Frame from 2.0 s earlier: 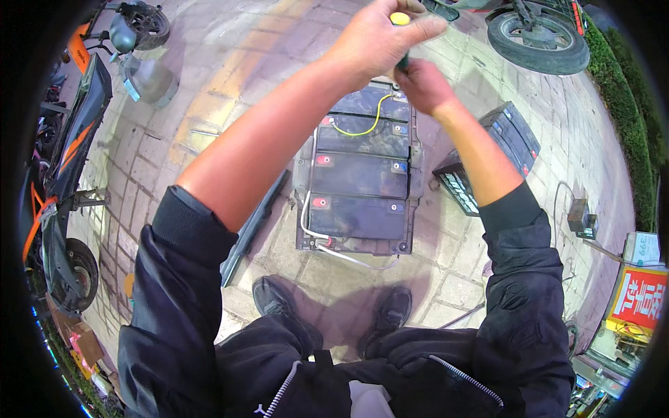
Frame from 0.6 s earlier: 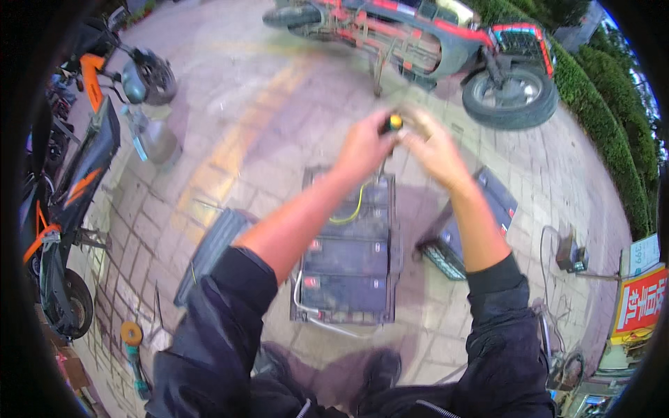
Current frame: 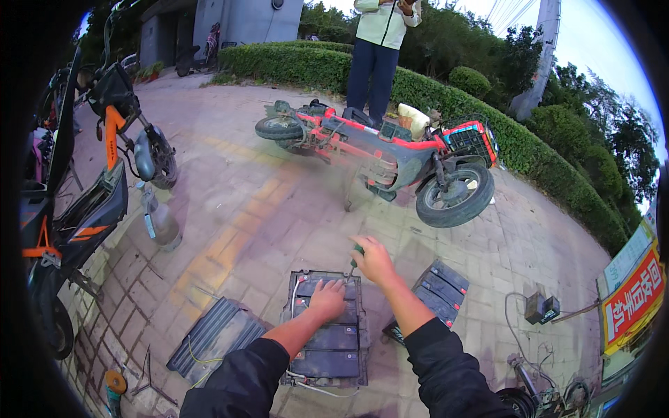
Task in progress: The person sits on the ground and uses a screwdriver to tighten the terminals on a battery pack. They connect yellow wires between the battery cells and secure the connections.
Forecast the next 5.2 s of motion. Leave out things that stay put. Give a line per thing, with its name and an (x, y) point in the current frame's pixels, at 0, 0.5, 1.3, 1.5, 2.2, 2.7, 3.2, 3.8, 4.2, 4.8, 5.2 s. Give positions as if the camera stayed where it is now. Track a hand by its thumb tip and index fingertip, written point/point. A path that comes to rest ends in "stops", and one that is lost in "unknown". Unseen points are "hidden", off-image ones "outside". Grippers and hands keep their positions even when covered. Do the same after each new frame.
green screwdriver with yellow cap: (356, 255) (361, 255) (361, 243) (363, 244) hidden hidden (368, 240) (402, 318) (401, 323) (412, 324) (414, 321)
short yellow wire: (194, 358) (194, 358) (194, 358) (194, 358) (194, 358) (194, 358) (194, 358) (204, 360) (203, 340) (325, 327) (335, 324)
left hand: (345, 304)/(343, 286) (348, 305)/(343, 285) (377, 246)/(370, 237) (378, 255)/(375, 248) (373, 246)/(370, 245) (368, 255)/(363, 254) (199, 335)/(197, 336) (196, 363)/(197, 358) (193, 345)/(193, 342) (307, 333)/(306, 330) (332, 333)/(323, 330)
right hand: (352, 254)/(352, 237) (355, 256)/(357, 238) (347, 251)/(360, 229) (348, 254)/(364, 233) (346, 235)/(341, 232) (352, 227)/(349, 228) (355, 233)/(357, 236) (388, 319)/(396, 319) (382, 325)/(390, 326) (392, 325)/(403, 327) (394, 323)/(405, 325)

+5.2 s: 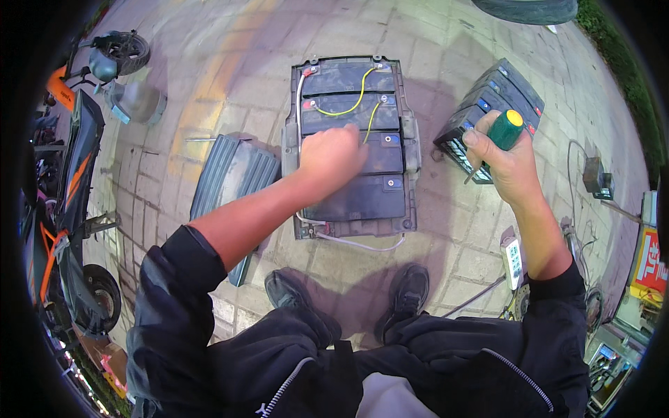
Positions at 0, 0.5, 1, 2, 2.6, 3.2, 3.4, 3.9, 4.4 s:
green screwdriver with yellow cap: (498, 139) (479, 139) (443, 140) (394, 203) (386, 193) (411, 165) (422, 141) (447, 64) (431, 65)
short yellow wire: (366, 136) (354, 152) (354, 152) (354, 152) (354, 152) (354, 152) (354, 152) (364, 144) (362, 148)
small metal screw: hidden hidden (237, 247) (306, 200) (311, 201) (325, 197) (342, 191) (393, 92) (387, 100)
left hand: (363, 150)/(349, 147) (211, 198)/(210, 198) (244, 248)/(237, 243) (294, 199)/(309, 196) (299, 199)/(311, 197) (313, 191)/(327, 201) (327, 186)/(341, 198) (352, 159)/(348, 149) (346, 159)/(341, 154)
right hand: (465, 137)/(480, 143) (458, 132)/(464, 133) (424, 146)/(431, 144) (400, 225)/(393, 194) (390, 210)/(384, 180) (354, 193)/(343, 178) (353, 188)/(345, 184) (402, 89)/(403, 88) (393, 94)/(394, 90)

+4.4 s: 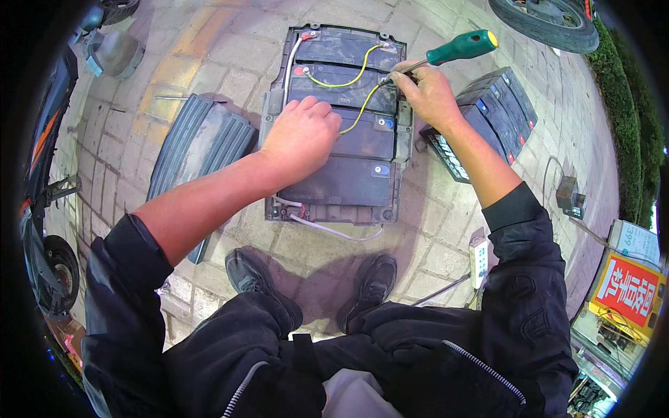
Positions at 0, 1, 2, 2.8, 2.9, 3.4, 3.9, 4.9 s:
green screwdriver with yellow cap: (441, 55) (443, 48) (445, 41) (452, 46) (445, 48) (443, 54) (450, 51) (466, 70)
left hand: (331, 136)/(326, 130) (171, 174)/(169, 172) (182, 203)/(181, 196) (207, 216)/(209, 210) (208, 217)/(210, 211) (215, 257)/(217, 252) (168, 260)/(162, 262) (176, 246)/(179, 248)
right hand: (395, 76)/(395, 72) (401, 70)/(400, 63) (411, 62)/(410, 57) (429, 70)/(428, 63) (427, 68)/(424, 61) (419, 61)/(418, 54) (427, 63)/(422, 52) (419, 89)/(416, 83)

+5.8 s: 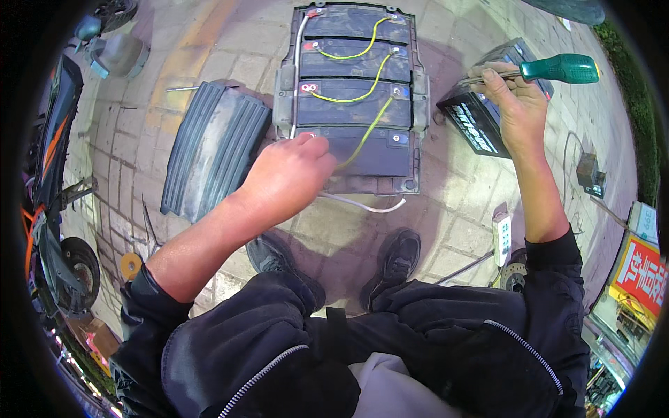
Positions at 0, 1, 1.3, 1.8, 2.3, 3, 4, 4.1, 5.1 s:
green screwdriver with yellow cap: (533, 71) (433, 188) (427, 198) (466, 137) (474, 136) (468, 133) (438, 143) (435, 140) (466, 223)
ribbed dark plastic battery cover: (212, 148) (212, 148) (212, 148) (217, 156) (189, 157) (113, 163) (182, 157) stops
short white cable: (363, 205) (363, 205) (354, 212) (366, 197) (368, 196) (373, 196) (364, 195) (363, 194) (377, 187)
small metal screw: hidden hidden hidden hidden hidden hidden (228, 209) (226, 209) (365, 171)
left hand: (316, 174)/(315, 171) (305, 226)/(302, 220) (296, 227)/(289, 228) (186, 222)/(194, 230) (139, 197)/(150, 195) (92, 198)/(100, 188) (233, 212)/(228, 209) (233, 211)/(229, 208) (355, 162)/(363, 167)
right hand: (489, 71)/(484, 66) (413, 204)/(415, 213) (404, 227)/(409, 232) (442, 154)/(447, 166) (451, 153)/(449, 159) (451, 149)/(445, 153) (408, 172)/(414, 174) (406, 168)/(412, 170) (404, 205)/(402, 186)

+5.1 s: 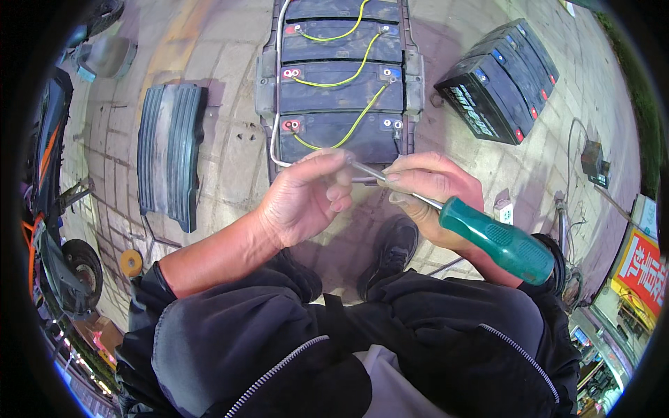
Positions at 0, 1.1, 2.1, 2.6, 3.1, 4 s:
green screwdriver with yellow cap: (460, 218) (490, 164) (460, 119) (451, 104) (451, 101) (433, 111)
short white cable: (361, 180) (377, 177) (384, 174) stops
small metal screw: (349, 161) (393, 143) (389, 123) stops
left hand: (338, 152)/(348, 157) (366, 192)/(362, 194) (367, 187)/(355, 183) (359, 188)/(352, 177) (360, 196)/(357, 179) (362, 201)/(361, 177)
right hand: (391, 199)/(388, 178) (407, 156)/(402, 145) (399, 126)/(398, 119) (393, 124)/(392, 112) (401, 123)/(398, 114) (401, 126)/(397, 114)

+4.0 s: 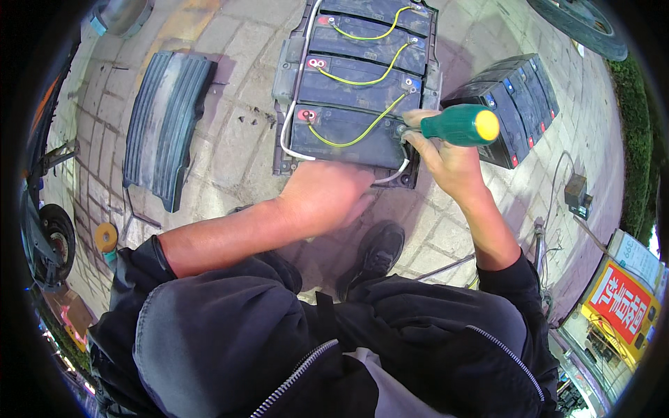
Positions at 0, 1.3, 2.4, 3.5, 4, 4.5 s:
green screwdriver with yellow cap: (447, 126) (457, 125) (433, 136) (442, 126) (447, 125) (445, 119)
short white cable: (386, 180) (358, 174) stops
left hand: (364, 201)/(366, 178) (492, 159)/(489, 121) (410, 145)/(415, 136) (437, 145)/(440, 119) (437, 149)/(439, 122) (431, 145)/(434, 119)
right hand: (414, 135)/(413, 123) (423, 145)/(436, 103) (461, 154)/(450, 117) (468, 144)/(472, 115) (474, 150)/(495, 130) (459, 143)/(483, 124)

